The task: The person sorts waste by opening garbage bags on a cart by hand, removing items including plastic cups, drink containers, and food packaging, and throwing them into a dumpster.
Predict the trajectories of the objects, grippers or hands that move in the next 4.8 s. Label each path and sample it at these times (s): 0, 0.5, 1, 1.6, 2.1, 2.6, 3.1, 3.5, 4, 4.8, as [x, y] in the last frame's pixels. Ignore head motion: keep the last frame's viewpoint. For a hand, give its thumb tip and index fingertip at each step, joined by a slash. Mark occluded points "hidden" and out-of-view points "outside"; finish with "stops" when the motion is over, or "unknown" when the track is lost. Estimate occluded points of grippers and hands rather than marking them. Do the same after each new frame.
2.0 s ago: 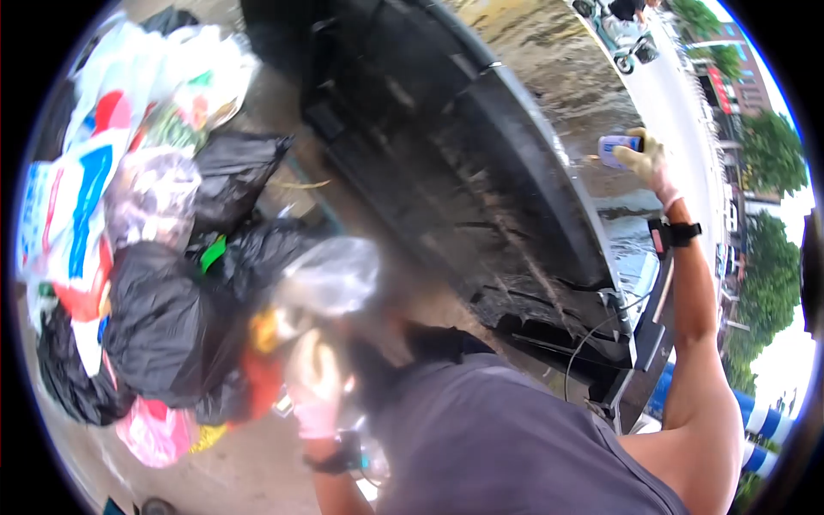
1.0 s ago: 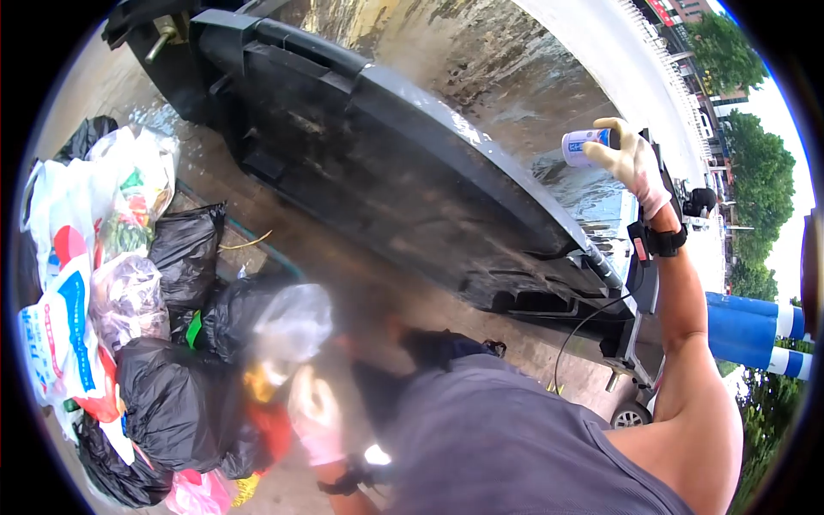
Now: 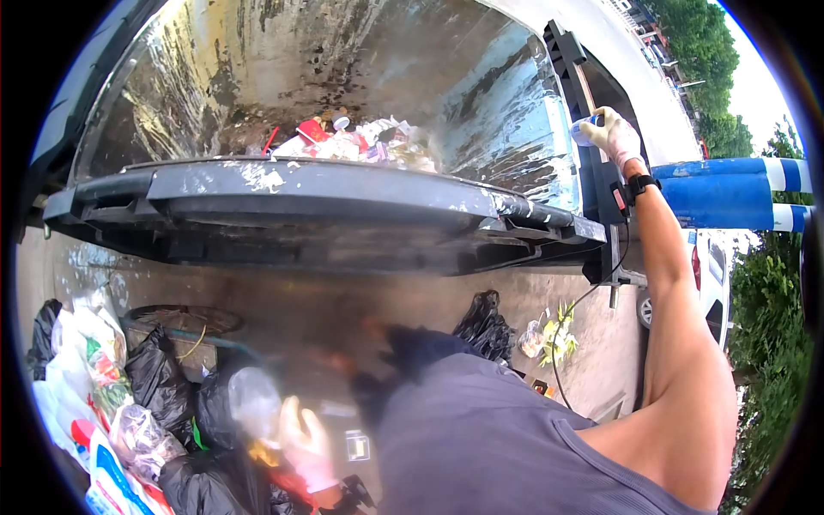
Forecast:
small blue and white plastic cup: [585, 130] [585, 142] [577, 135] [495, 85] outside outside outside outside hidden hidden
yellow wrapper with clear plastic bag: [255, 409] [255, 409] [255, 409] [255, 409] [255, 409] [255, 409] [255, 409] [255, 409] [226, 461] [252, 480]
black garbage bag with food waste: [219, 406] [219, 406] [219, 406] [219, 406] [219, 406] [219, 406] [226, 405] [221, 392] [188, 421] [228, 421]
left hand: [305, 413]/[292, 401] [310, 391]/[299, 377] [313, 386]/[304, 372] [327, 412]/[314, 401] [421, 462]/[418, 460] [308, 481]/[303, 482] [269, 469]/[264, 470] [261, 442]/[257, 443] [227, 489]/[221, 478] [259, 489]/[247, 480]
right hand: [583, 126]/[597, 117] [581, 137]/[594, 138] [578, 134]/[589, 131] [524, 56]/[522, 48] [361, 500]/[333, 483] [254, 448]/[217, 453] [216, 395]/[206, 387] [202, 402]/[194, 396] [161, 438]/[156, 423] [255, 483]/[251, 471]

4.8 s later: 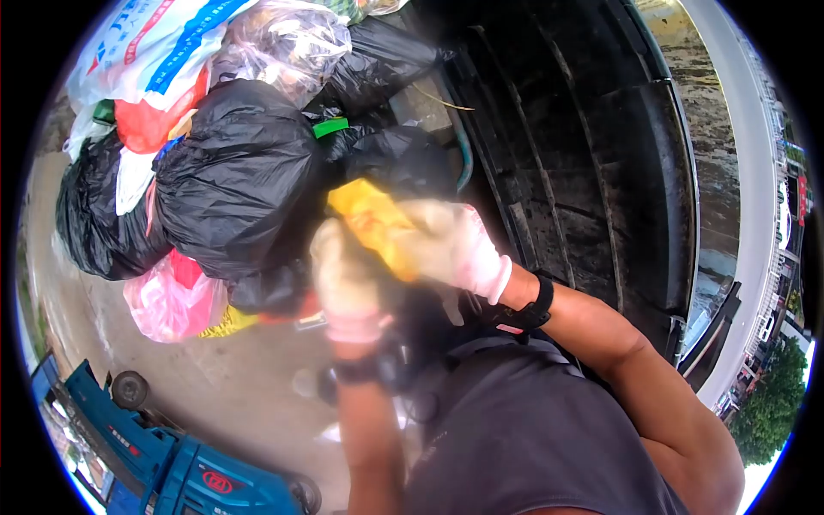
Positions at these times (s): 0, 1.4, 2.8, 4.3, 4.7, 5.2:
yellow wrapper with clear plastic bag: [376, 225] [511, 163] [780, 224] hidden hidden hidden
black garbage bag with food waste: [399, 165] [401, 196] [426, 187] [418, 195] stops
left hand: [350, 241]/[346, 218] [352, 265]/[357, 229] [387, 244]/[380, 203] [411, 248]/[382, 201] [354, 197]/[361, 184] [314, 204]/[326, 175]
right hand: [391, 232]/[388, 220] [522, 175]/[501, 167] [787, 240]/[792, 229] [474, 269]/[463, 264] [482, 270]/[483, 271] [503, 278]/[488, 259]

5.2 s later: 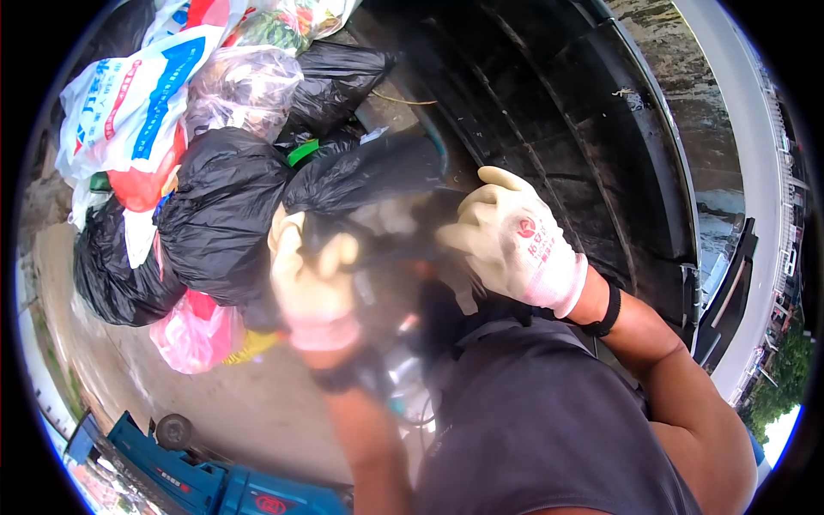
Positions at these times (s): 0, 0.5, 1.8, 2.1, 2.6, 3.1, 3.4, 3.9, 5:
black garbage bag with food waste: [384, 200] [402, 202] [378, 173] [384, 177] [423, 177] [389, 159] [403, 135] [401, 151] [397, 144]
left hand: [286, 225]/[294, 198] [296, 195]/[325, 134] [361, 291]/[384, 245] [365, 314]/[390, 275] [391, 328]/[409, 305] [294, 271]/[234, 244] [407, 141]/[390, 128] [345, 205]/[350, 181] [355, 142]/[352, 143]
right hand: [473, 256]/[453, 241] [510, 213]/[481, 198] [405, 197]/[386, 161] [420, 191]/[426, 159] [448, 113]/[422, 100] [430, 105]/[419, 95] [421, 113]/[406, 100] [454, 70]/[442, 65] [440, 88]/[413, 49]

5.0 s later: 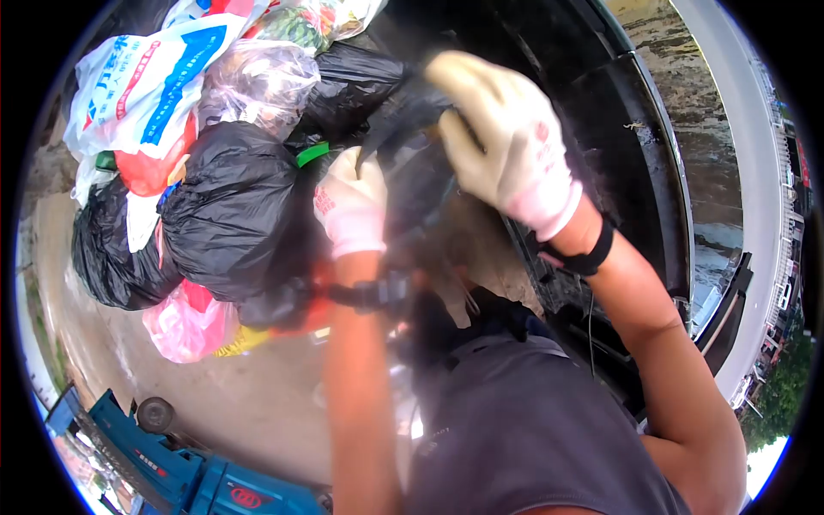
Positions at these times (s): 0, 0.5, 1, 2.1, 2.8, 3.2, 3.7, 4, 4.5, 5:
black garbage bag with food waste: [409, 161] [395, 171] [385, 173] [384, 171] [396, 172] [395, 169] [394, 171] [397, 172] [387, 179] [395, 174]
left hand: [368, 152]/[364, 152] [345, 153]/[349, 148] [328, 174]/[337, 173] [339, 182]/[340, 175] [358, 180]/[351, 173] [360, 178]/[351, 172] [357, 181]/[351, 175] [364, 176]/[359, 170] [353, 183]/[348, 179] [358, 174]/[360, 168]
right hand: [460, 112]/[439, 71] [433, 183]/[440, 186] [410, 187]/[428, 182] [413, 166]/[412, 142] [426, 171]/[431, 160] [426, 179]/[419, 161] [423, 163]/[431, 152] [431, 183]/[435, 161] [399, 192]/[406, 158] [454, 151]/[436, 137]

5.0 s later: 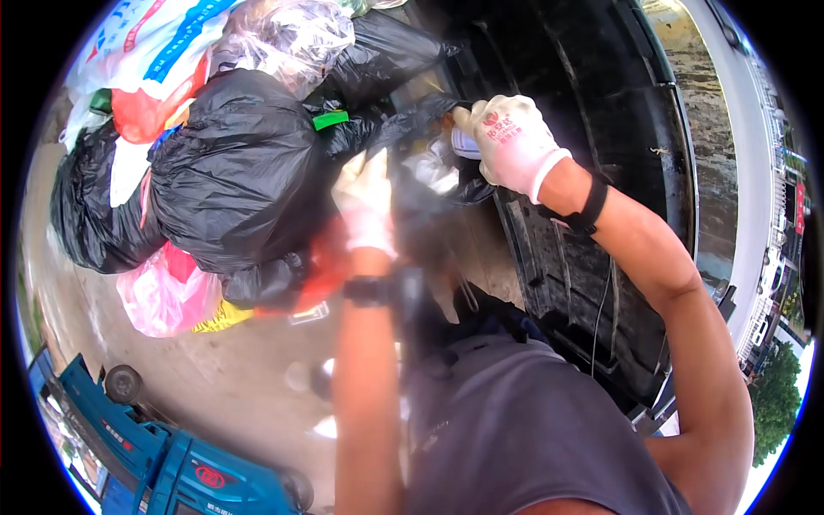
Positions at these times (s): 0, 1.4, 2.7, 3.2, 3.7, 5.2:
black garbage bag with food waste: [422, 154] [434, 152] [435, 155] [439, 153] [441, 156] [450, 155]
small blue and white plastic cup: [466, 142] [735, 202] [685, 304] [688, 303] [695, 281] hidden
left hand: [383, 148]/[384, 142] [387, 155]/[375, 145] [380, 171]/[371, 138] [391, 154]/[380, 134] [387, 150]/[380, 139] [409, 152]/[404, 130]
right hand: [489, 141]/[473, 124] [730, 218]/[734, 198] [674, 336]/[674, 326] [681, 321]/[681, 319] [690, 301]/[693, 286] [564, 398]/[580, 384]

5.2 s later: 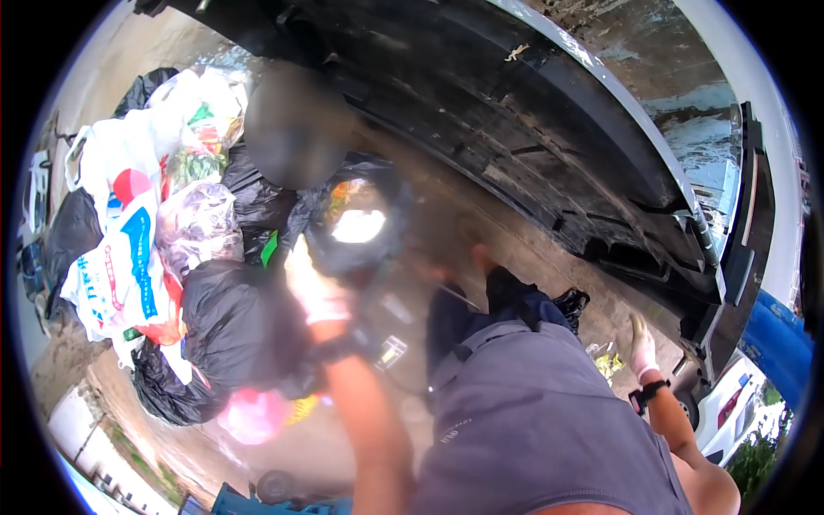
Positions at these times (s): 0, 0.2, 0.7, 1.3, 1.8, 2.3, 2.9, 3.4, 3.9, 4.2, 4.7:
black garbage bag with food waste: [352, 219] [351, 226] [335, 237] [314, 241] [307, 247] [321, 238] [319, 254] [316, 255] [337, 233] [328, 232] outside
crumpled white paper: [358, 227] [358, 227] [358, 227] [358, 227] [358, 227] [360, 221] [362, 212] [317, 245] [316, 246] [316, 246] hidden
left hand: [320, 245]/[305, 232] [322, 256]/[303, 239] [283, 265]/[289, 252] [282, 259]/[290, 248] [280, 262]/[292, 251] [302, 263]/[307, 252] [286, 270]/[297, 259] [274, 265]/[293, 258] [292, 268]/[276, 253] [286, 267]/[254, 251] unknown
right hand: [621, 336]/[633, 313] [542, 249]/[538, 223] [402, 267]/[401, 255] [364, 230]/[357, 219] [375, 243]/[378, 228] [348, 254]/[343, 241] [366, 198]/[366, 193] [335, 255]/[323, 241] [387, 196]/[392, 180] [386, 158]/[381, 158] unknown

